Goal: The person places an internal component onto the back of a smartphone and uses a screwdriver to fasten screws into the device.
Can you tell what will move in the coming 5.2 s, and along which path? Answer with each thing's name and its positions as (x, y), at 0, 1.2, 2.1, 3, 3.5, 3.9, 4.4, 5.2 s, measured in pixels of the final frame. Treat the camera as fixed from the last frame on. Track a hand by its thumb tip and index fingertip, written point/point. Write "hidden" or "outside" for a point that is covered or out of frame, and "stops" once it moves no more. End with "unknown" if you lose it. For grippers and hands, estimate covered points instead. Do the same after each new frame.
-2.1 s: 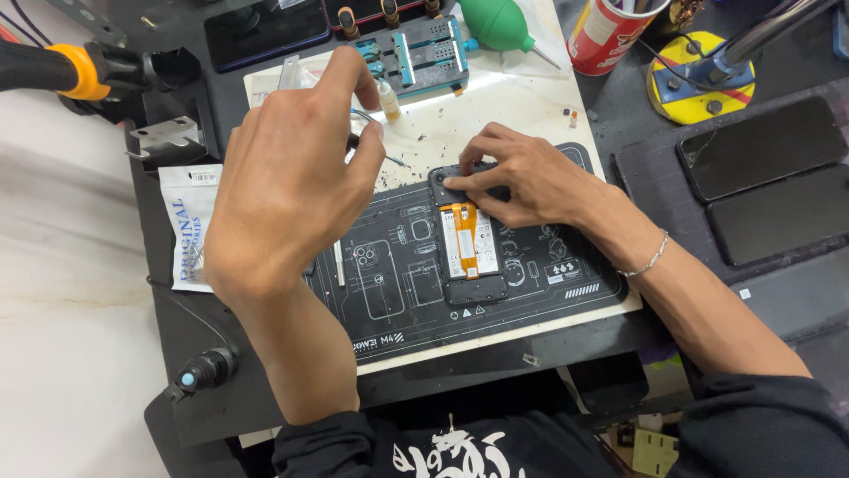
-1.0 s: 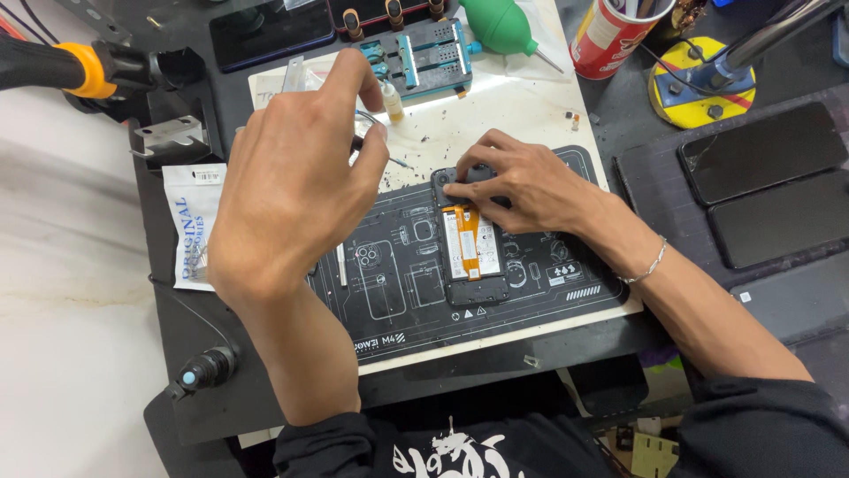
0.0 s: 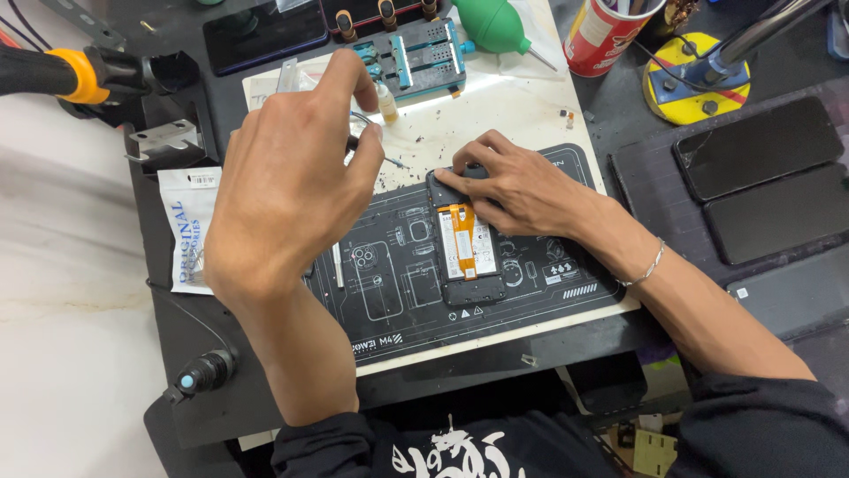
precision screwdriver with black handle: (353, 143) (353, 145) (354, 144) (403, 118) (408, 116) (408, 118) (414, 129) (421, 134)
left hand: (373, 124)/(359, 97) (371, 129)/(356, 104) (372, 126)/(361, 103) (392, 94)/(378, 87) (400, 94)/(383, 86) (400, 97)/(383, 86) (410, 105)/(394, 92) (417, 108)/(401, 95)
right hand: (480, 204)/(440, 173) (482, 181)/(470, 161) (464, 165)/(456, 138) (467, 140)/(460, 112) (461, 146)/(452, 116) (461, 146)/(453, 121) (464, 150)/(455, 127) (460, 154)/(459, 142)

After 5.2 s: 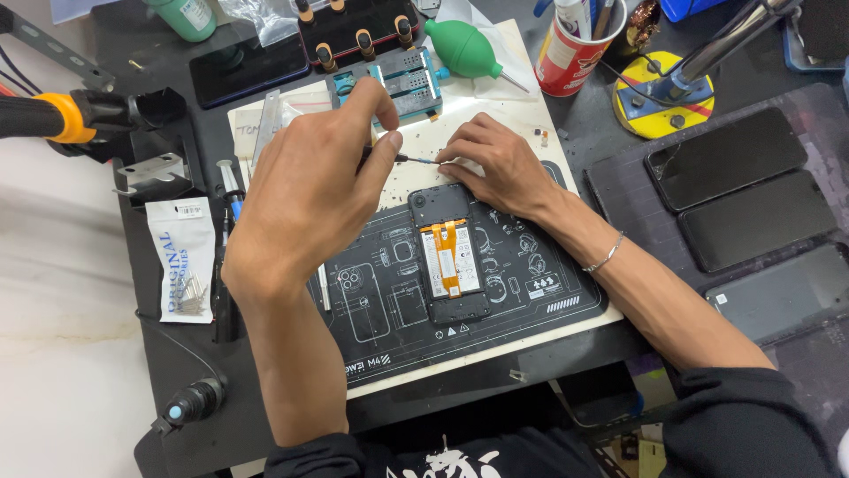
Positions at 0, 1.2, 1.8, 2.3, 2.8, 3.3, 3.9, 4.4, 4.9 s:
precision screwdriver with black handle: (401, 157) (397, 139) (403, 151) (412, 131) (421, 131) (429, 132) (450, 158) (460, 172) hidden
tiny screw: (439, 163) (446, 154) (446, 176) (467, 183) (469, 183) (470, 183) (467, 184) hidden hidden
left hand: (395, 133)/(380, 122) (395, 106)/(377, 103) (399, 119)/(386, 108) (437, 108)/(427, 84) (443, 108)/(435, 85) (450, 111)/(440, 88) (449, 99)/(438, 87) (458, 113)/(446, 104) (450, 113)/(458, 73)
right hand: (444, 173)/(443, 161) (450, 159)/(451, 153) (450, 170)/(443, 141) (473, 195)/(520, 197) (473, 201)/(510, 189) (471, 200)/(513, 195) (469, 201)/(510, 195) (471, 203)/(514, 197) (470, 201)/(515, 200)

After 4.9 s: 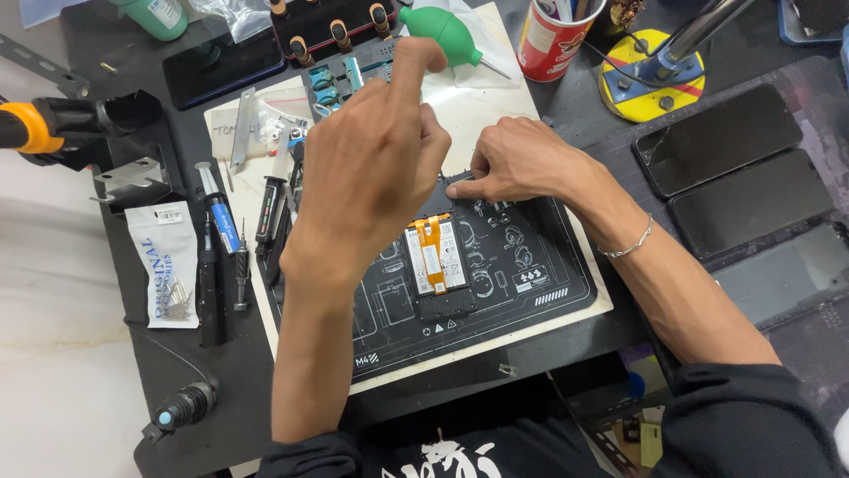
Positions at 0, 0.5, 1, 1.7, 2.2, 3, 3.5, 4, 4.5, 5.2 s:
left hand: (423, 106)/(428, 64) (427, 107)/(431, 73) (443, 105)/(433, 84) (422, 105)/(420, 54) (451, 100)/(429, 100) (459, 102)/(438, 98) (442, 121)/(453, 67) (433, 116)/(430, 73) (449, 101)/(434, 79) (418, 122)/(431, 65)

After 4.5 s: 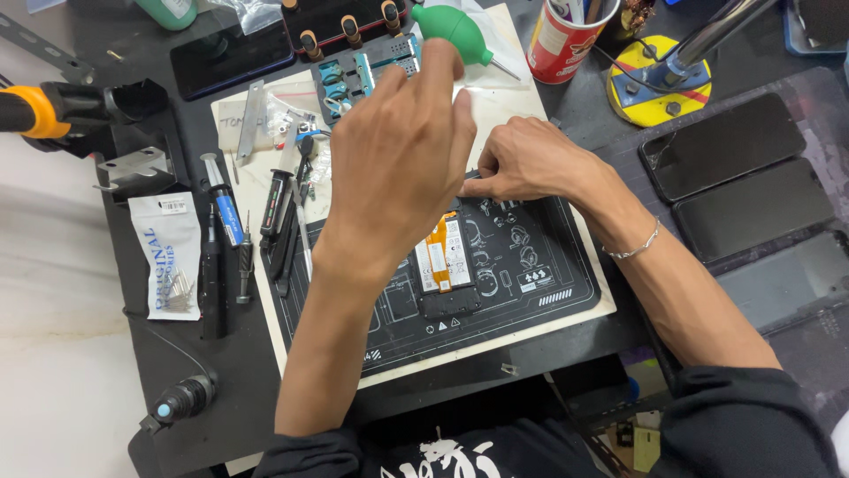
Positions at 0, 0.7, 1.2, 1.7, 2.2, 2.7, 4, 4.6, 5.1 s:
left hand: (463, 95)/(451, 73) (430, 116)/(446, 59) (440, 106)/(450, 58) (455, 101)/(460, 75) (448, 108)/(463, 49) (440, 111)/(463, 54) (332, 79)/(309, 70) (341, 76)/(321, 70) (345, 80)/(325, 73)
right hand: (466, 192)/(512, 186) (463, 190)/(511, 188) (463, 190)/(511, 186) (464, 191)/(513, 186) (465, 191)/(510, 188) (464, 190)/(512, 188) (424, 168)/(411, 126) (424, 166)/(417, 129) (425, 166)/(417, 131)

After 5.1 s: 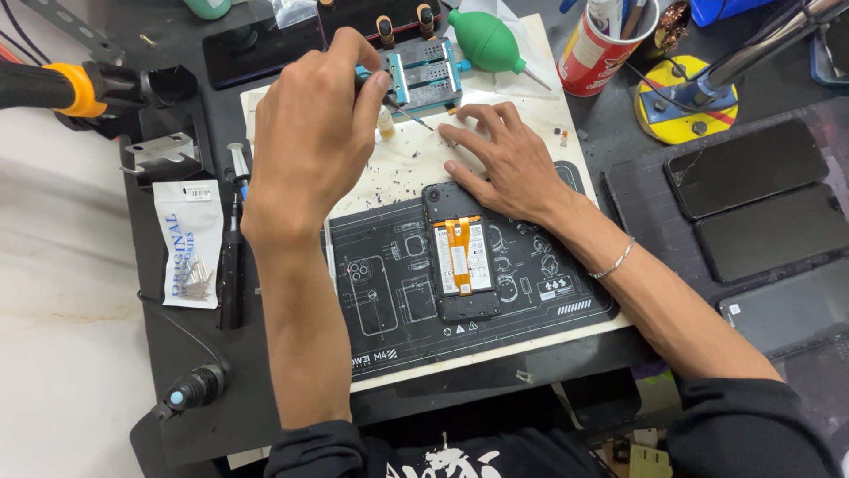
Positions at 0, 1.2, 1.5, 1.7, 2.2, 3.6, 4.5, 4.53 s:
precision screwdriver with black handle: (390, 101) (415, 120) (416, 120) (416, 118) (413, 117) stops
tiny screw: hidden (455, 152) (456, 151) (459, 150) (462, 146) (448, 192) stops
left hand: (384, 76)/(365, 68) (411, 87)/(397, 84) (410, 84)/(395, 83) (411, 82)/(396, 81) (411, 90)/(399, 77) (428, 115)/(420, 109) stops
right hand: (449, 167)/(443, 132) (460, 164)/(459, 153) (462, 160)/(459, 150) (463, 157)/(460, 148) (464, 151)/(463, 143) (459, 176)/(456, 169) (470, 174)/(457, 168) (469, 175)/(457, 168)

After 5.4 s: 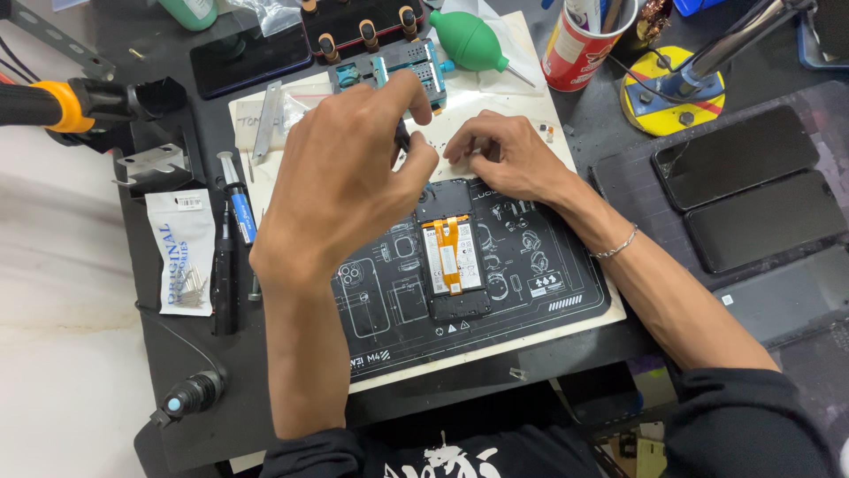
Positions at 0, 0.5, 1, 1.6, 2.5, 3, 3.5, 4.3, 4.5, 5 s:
left hand: (421, 131)/(416, 115) (435, 135)/(427, 94) (439, 135)/(414, 119) (447, 126)/(418, 111) (445, 145)/(428, 85) (453, 144)/(445, 80) (455, 137)/(441, 68) (447, 131)/(428, 93) (450, 146)/(432, 77) (443, 153)/(433, 87)
right hand: (479, 160)/(452, 153) (453, 192)/(449, 172) (451, 193)/(447, 175) (456, 193)/(452, 172) stops

